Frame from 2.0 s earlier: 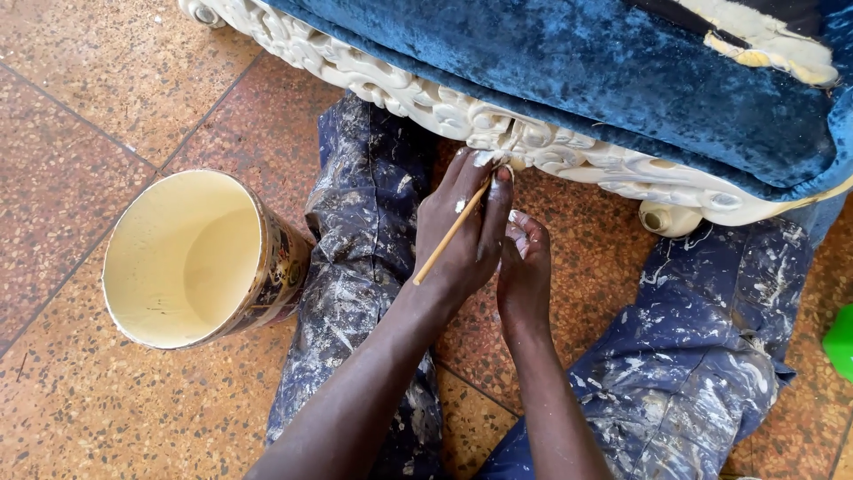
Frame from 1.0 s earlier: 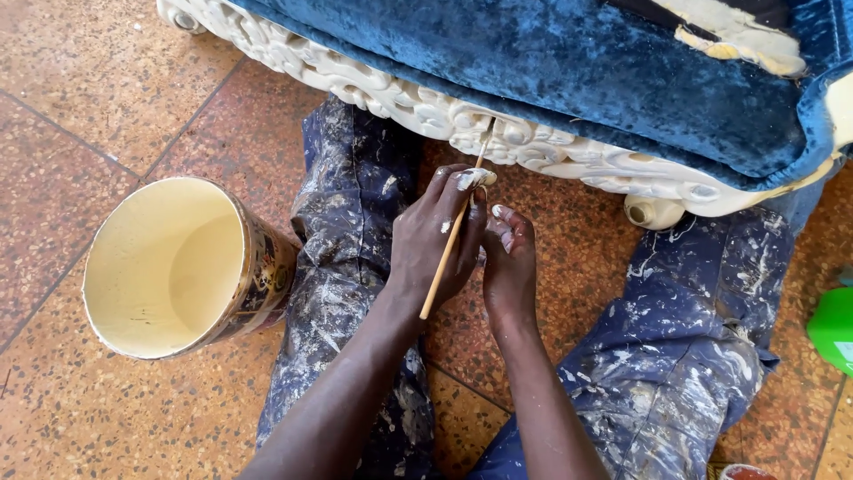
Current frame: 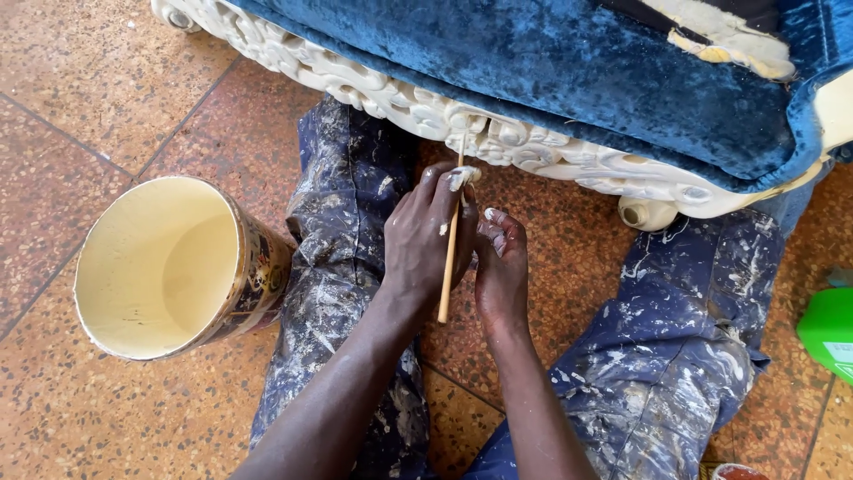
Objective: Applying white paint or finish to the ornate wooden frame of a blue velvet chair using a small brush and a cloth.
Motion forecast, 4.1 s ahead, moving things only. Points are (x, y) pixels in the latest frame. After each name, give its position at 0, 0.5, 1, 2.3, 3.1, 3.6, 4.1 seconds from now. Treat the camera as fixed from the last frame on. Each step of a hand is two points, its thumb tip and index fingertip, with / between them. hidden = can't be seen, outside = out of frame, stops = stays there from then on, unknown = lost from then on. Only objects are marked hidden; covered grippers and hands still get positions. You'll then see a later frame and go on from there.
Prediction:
thin wooden paintbrush: (454, 217) (454, 218) (360, 215) (363, 217) (353, 217) stops
left hand: (468, 197)/(468, 182) (465, 202)/(467, 187) (383, 201)/(417, 204) (377, 204)/(406, 217) (372, 203)/(400, 214) stops
right hand: (478, 238)/(488, 213) (477, 238)/(486, 215) (494, 226)/(504, 207) (475, 234)/(487, 224) (472, 235)/(484, 224) (494, 234)/(500, 227) (475, 235)/(482, 226)

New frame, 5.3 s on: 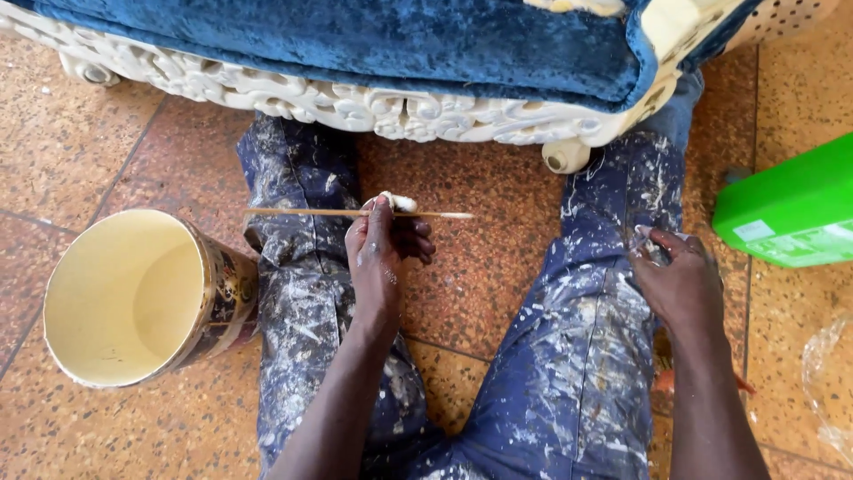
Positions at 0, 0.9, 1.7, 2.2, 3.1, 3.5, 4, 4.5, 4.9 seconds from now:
thin wooden paintbrush: (360, 213) outside (126, 289) (183, 264) (445, 186) (447, 186) (445, 194) (476, 191) (507, 182)
left hand: (378, 200)/(406, 211) (5, 316)/(67, 298) unknown
right hand: (630, 262)/(651, 240) (316, 393)/(340, 356) (281, 325)/(299, 295) (447, 248)/(454, 239) (516, 289)/(540, 274) (507, 298)/(525, 285) (503, 274)/(512, 262) (498, 210)/(498, 201) (494, 221)/(497, 208)

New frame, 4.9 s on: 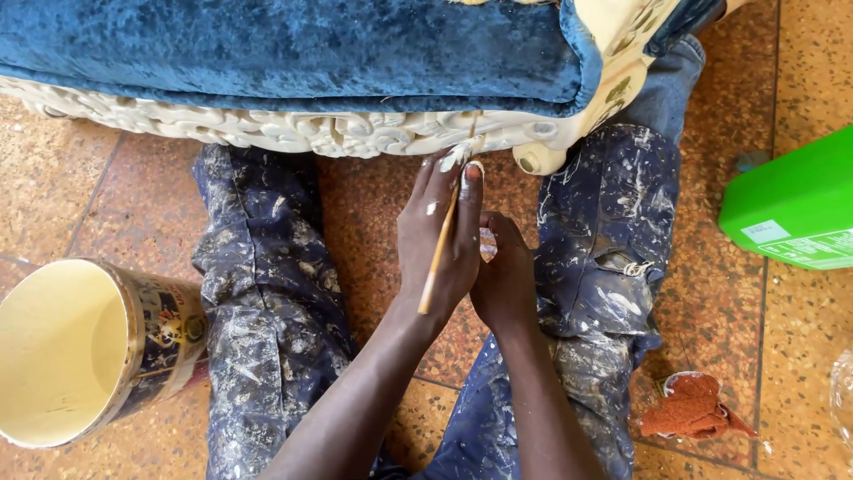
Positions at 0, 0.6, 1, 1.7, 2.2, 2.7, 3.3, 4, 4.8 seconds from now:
thin wooden paintbrush: (452, 207) (448, 220) (477, 212) (460, 214) (455, 221) (477, 242) (94, 368) (70, 296) outside
left hand: (473, 174)/(473, 148) (473, 185)/(471, 156) (471, 195)/(478, 161) (478, 181)/(476, 160) (471, 196)/(471, 175) (489, 229)/(484, 192) (107, 329)/(131, 311) (85, 311)/(120, 320) outside/(10, 387)
right hand: (464, 240)/(468, 225) (460, 248)/(462, 231) (471, 249)/(465, 232) (457, 259)/(460, 236) (465, 236)/(461, 217) (502, 228)/(493, 226) (253, 263)/(257, 247) (127, 295)/(115, 278) (118, 307)/(102, 286)

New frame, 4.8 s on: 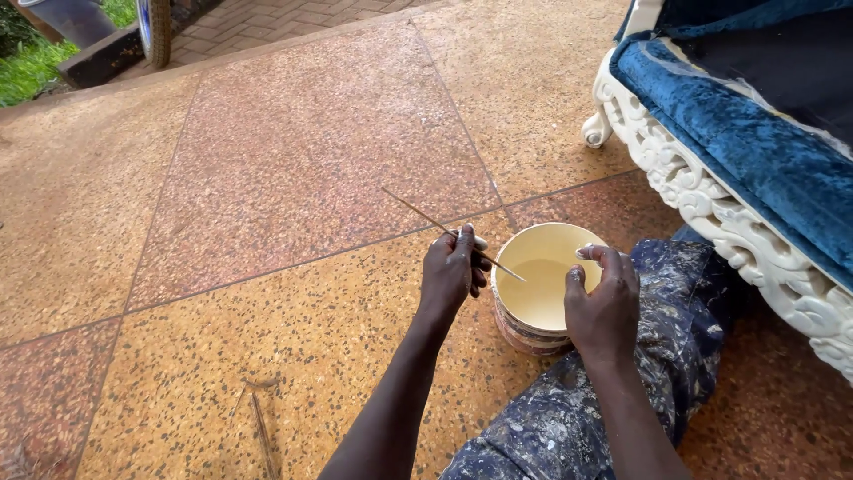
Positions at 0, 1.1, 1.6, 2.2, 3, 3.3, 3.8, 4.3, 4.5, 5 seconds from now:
thin wooden paintbrush: (454, 235) (624, 267) (681, 238) (698, 239) (698, 241) (708, 252) (698, 256) (694, 272) (736, 280) (788, 315)
left hand: (466, 227)/(480, 250) (644, 252)/(667, 249) (713, 225)/(708, 222) (736, 230)/(730, 233) (727, 228)/(726, 226) (743, 242)/(741, 236) (739, 248)/(738, 248) (727, 262)/(730, 265) (781, 280)/(777, 277) (829, 310)/(827, 300)
right hand: (577, 271)/(582, 253) (702, 316)/(710, 305) (706, 316)/(717, 305) (707, 317)/(712, 308) (707, 320)/(713, 308) (709, 317)/(715, 308) (708, 320)/(714, 310) (716, 327)/(725, 318) (725, 333)/(738, 323) (720, 350)/(743, 341)

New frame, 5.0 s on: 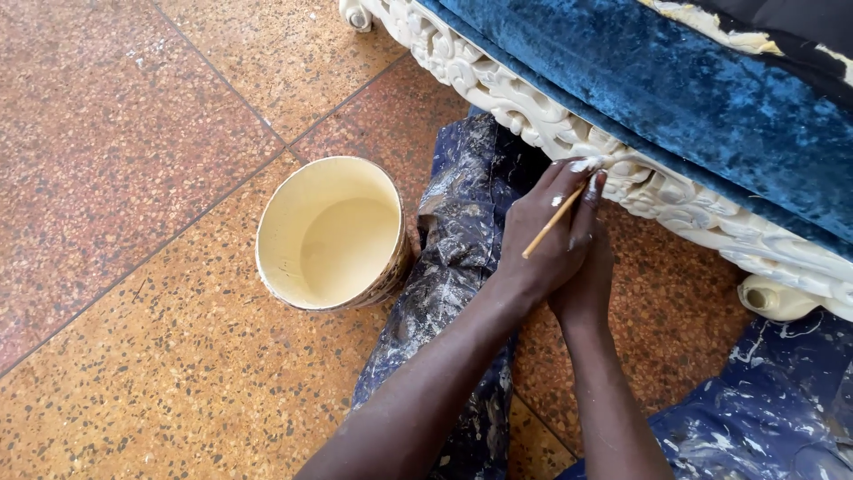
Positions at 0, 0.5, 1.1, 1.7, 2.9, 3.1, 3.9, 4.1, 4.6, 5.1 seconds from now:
thin wooden paintbrush: (570, 199) (579, 209) (587, 210) (543, 184) (562, 214) (558, 209) (476, 232) (313, 216) (292, 207) (117, 273)
left hand: (600, 182)/(599, 169) (604, 190)/(603, 173) (617, 195)/(614, 177) (593, 169)/(593, 168) (590, 190)/(599, 165) (578, 189)/(586, 164) (504, 200)/(513, 181) (339, 205)/(348, 204) (312, 211)/(317, 234) (122, 261)/(163, 258)
right hand: (541, 238)/(558, 220) (546, 239)/(562, 223) (549, 246)/(571, 222) (564, 233)/(569, 218) (564, 239)/(569, 228) (562, 237)/(568, 227) (548, 234)/(550, 225) (496, 226)/(498, 212) (419, 226)/(421, 208) (419, 224)/(425, 207)

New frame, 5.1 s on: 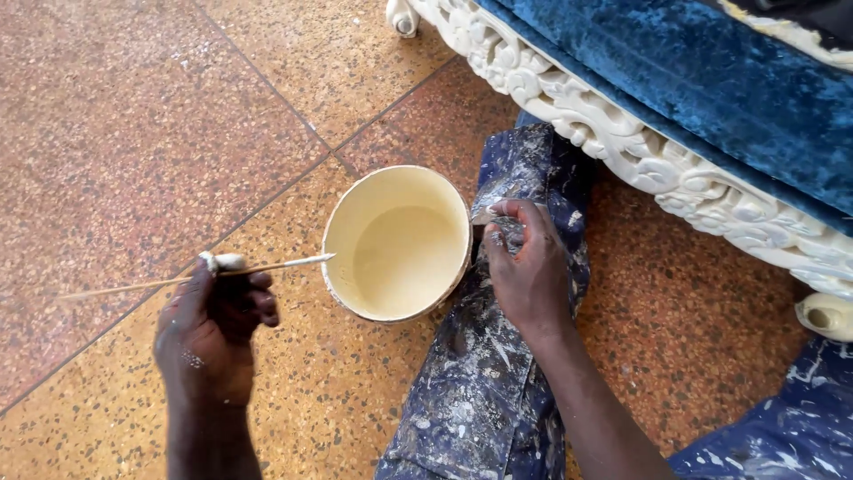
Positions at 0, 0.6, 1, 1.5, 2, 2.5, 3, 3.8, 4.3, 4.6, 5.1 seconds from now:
thin wooden paintbrush: (200, 276) (564, 163) (591, 150) (616, 151) (603, 162) (632, 199) (638, 197) (625, 190) (618, 196) (611, 209) (600, 213)
left hand: (204, 264)/(242, 261) (603, 150)/(611, 149) (644, 139)/(633, 138) (655, 142)/(647, 140) (637, 157)/(637, 150) (646, 196)/(644, 153) (645, 186)/(649, 152) (658, 173)/(659, 151) (643, 183)/(645, 152) (636, 199)/(640, 171) (632, 194)/(639, 173)
right hand: (494, 230)/(498, 212) (632, 227)/(633, 212) (624, 233)/(621, 218) (628, 227)/(624, 215) (628, 227)/(627, 215) (630, 220)/(624, 219) (630, 225)/(627, 222) (629, 231)/(626, 222) (633, 224)/(627, 215) (637, 223)/(630, 215) (634, 231)/(631, 214)

